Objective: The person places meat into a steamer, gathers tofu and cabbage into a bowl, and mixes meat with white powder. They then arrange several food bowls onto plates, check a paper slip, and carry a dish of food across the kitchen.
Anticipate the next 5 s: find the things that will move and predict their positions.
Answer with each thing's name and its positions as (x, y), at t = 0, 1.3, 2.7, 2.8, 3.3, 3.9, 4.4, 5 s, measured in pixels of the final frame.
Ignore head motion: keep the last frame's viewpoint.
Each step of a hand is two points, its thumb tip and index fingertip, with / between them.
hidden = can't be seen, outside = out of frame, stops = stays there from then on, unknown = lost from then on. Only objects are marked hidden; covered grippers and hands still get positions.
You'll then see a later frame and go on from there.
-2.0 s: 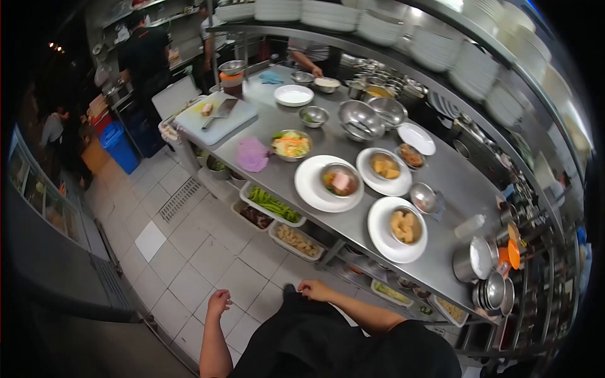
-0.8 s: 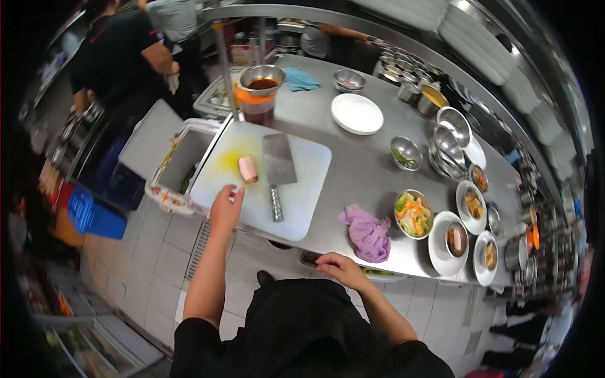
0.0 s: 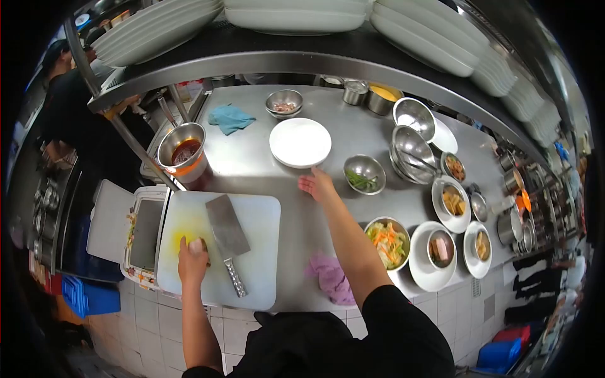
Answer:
piece of pork belly: (199, 248) (104, 307) (33, 207) (34, 201) (39, 159) hidden hidden hidden
cooker lid with black top: hidden hidden (31, 150) (33, 147) (37, 138) (37, 140) (37, 146) (31, 164)
left hand: (204, 252)/(183, 235) (100, 309)/(98, 304) (32, 206)/(30, 207) (33, 199)/(30, 201) (38, 158)/(36, 159) (38, 163)/(36, 165) (31, 220)/(31, 223) (73, 296)/(77, 299)
right hand: (313, 164)/(310, 166) (106, 315)/(107, 303) (36, 140)/(36, 135) (36, 140)/(37, 134) (38, 122)/(39, 124) (38, 129)/(40, 131) (38, 132)/(40, 134) (28, 151)/(30, 144)

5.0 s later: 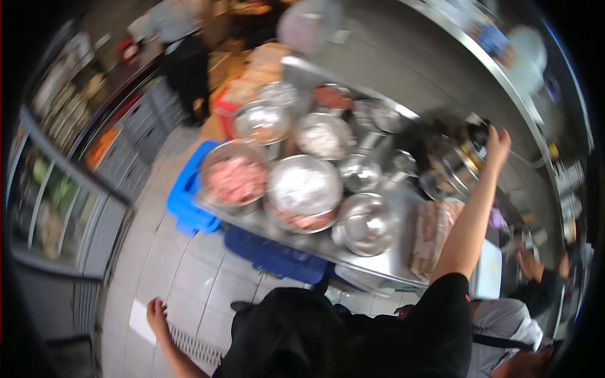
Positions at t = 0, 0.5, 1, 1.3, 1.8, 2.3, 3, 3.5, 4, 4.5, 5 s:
left hand: (156, 298)/(157, 296) (133, 339)/(139, 339) outside outside unknown
right hand: (491, 123)/(500, 125) (113, 273)/(111, 268) (103, 349)/(104, 348) outside outside unknown

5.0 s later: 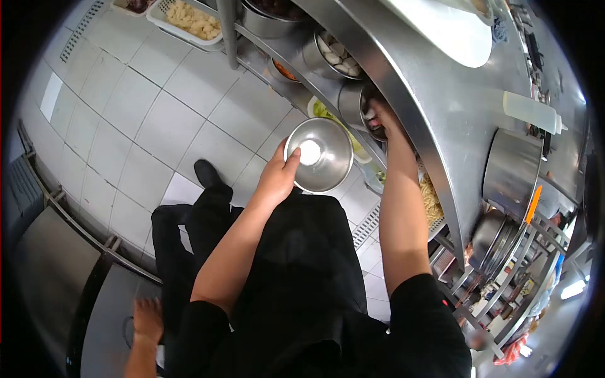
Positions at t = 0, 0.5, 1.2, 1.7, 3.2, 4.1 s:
small steel mixing bowl: (319, 155) (338, 154) (324, 159) (307, 142) (298, 105) (287, 105)
white food slices: hidden (327, 149) (315, 157) (299, 134) (288, 99) (283, 96)
left hand: (296, 147)/(290, 138) (320, 146)/(311, 135) (303, 149)/(296, 143) (282, 130)/(279, 118) (270, 94)/(269, 90) (260, 97)/(261, 95)
right hand: (382, 91)/(386, 87) (372, 95)/(377, 97) (384, 80)/(391, 78) (356, 75)/(367, 67) (343, 20)/(356, 9) (329, 10)/(347, 1)

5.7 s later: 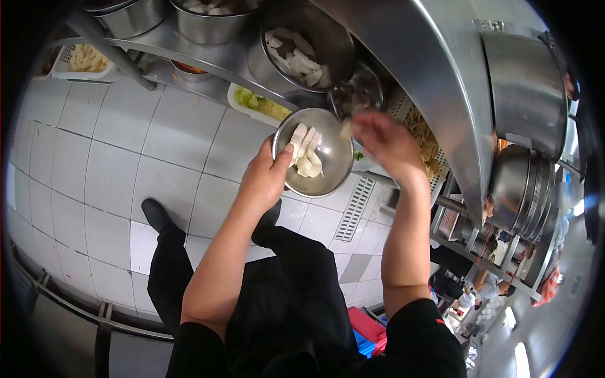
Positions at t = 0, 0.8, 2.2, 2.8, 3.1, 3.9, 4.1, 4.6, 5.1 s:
small steel mixing bowl: (313, 152) (311, 153) (287, 152) (280, 170) (212, 225) hidden hidden hidden hidden
white food slices: (303, 142) (300, 142) (275, 137) hidden hidden hidden hidden hidden hidden
left hand: (288, 145)/(280, 136) (285, 145)/(278, 139) (257, 143)/(253, 137) (239, 164)/(239, 157) (113, 256)/(139, 227) unknown
right hand: (366, 115)/(363, 108) (354, 87)/(360, 82) (386, 49)/(397, 38) (311, 139)/(293, 143) (143, 283)/(120, 240) unknown

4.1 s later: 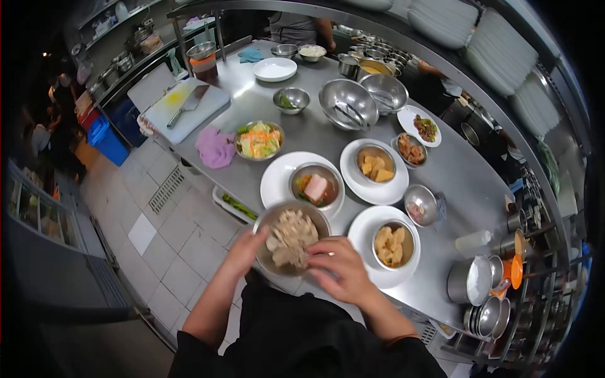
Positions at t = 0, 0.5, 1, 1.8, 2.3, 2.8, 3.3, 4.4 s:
small steel mixing bowl: (291, 237) (247, 94) (270, 84) stops
white plate with stir-fry: (420, 126) (420, 126) (420, 126) (419, 135) (430, 138) (458, 175) (451, 249) (419, 303)
steel bowl of fried meat: (410, 149) (410, 149) (410, 149) (410, 149) (410, 149) (410, 149) (418, 139) (425, 114)
white plate with bowl of fried tofu: (374, 170) (374, 170) (374, 170) (374, 170) (374, 170) (374, 170) (374, 170) (393, 151)
left hand: (264, 224)/(273, 225) (236, 86)/(240, 94) (290, 75)/(294, 80) (406, 124)/(407, 126) (418, 117)/(418, 118) (415, 126)/(411, 130) (404, 132)/(404, 136) (405, 131)/(406, 128)
right hand: (317, 266)/(310, 260) (280, 153)/(281, 147) (366, 171)/(369, 170) (452, 210)/(455, 206) (453, 187)/(456, 192) (464, 206)/(461, 201) (454, 279)/(455, 276) (412, 330)/(417, 327)

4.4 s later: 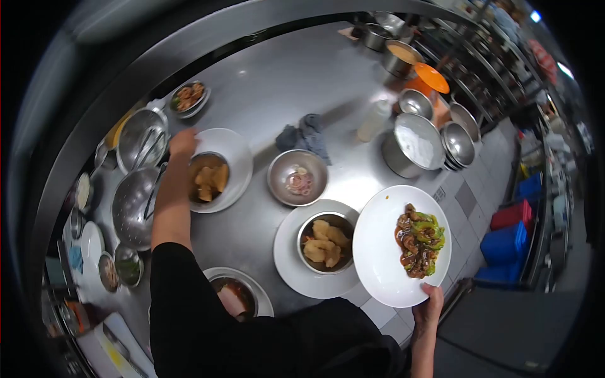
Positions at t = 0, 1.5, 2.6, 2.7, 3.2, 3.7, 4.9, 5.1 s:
white plate with stir-fry: (403, 246) (508, 216) (546, 184) (546, 185) (547, 197) hidden hidden hidden
white plate with bowl of fried tofu: (214, 172) hidden hidden hidden hidden hidden (190, 165) (190, 165)
left hand: (197, 138)/(194, 132) (499, 205)/(498, 202) (542, 176)/(541, 177) (543, 176)/(542, 177) (539, 190)/(535, 191) (513, 225)/(512, 224) (430, 268)/(426, 273) (423, 291)/(419, 297)
right hand: (426, 284)/(425, 266) (505, 240)/(503, 237) (522, 219)/(519, 220) (517, 220)/(513, 222) (500, 202)/(497, 202) (492, 193)/(489, 192) (423, 206)/(423, 206) (398, 226)/(395, 225)

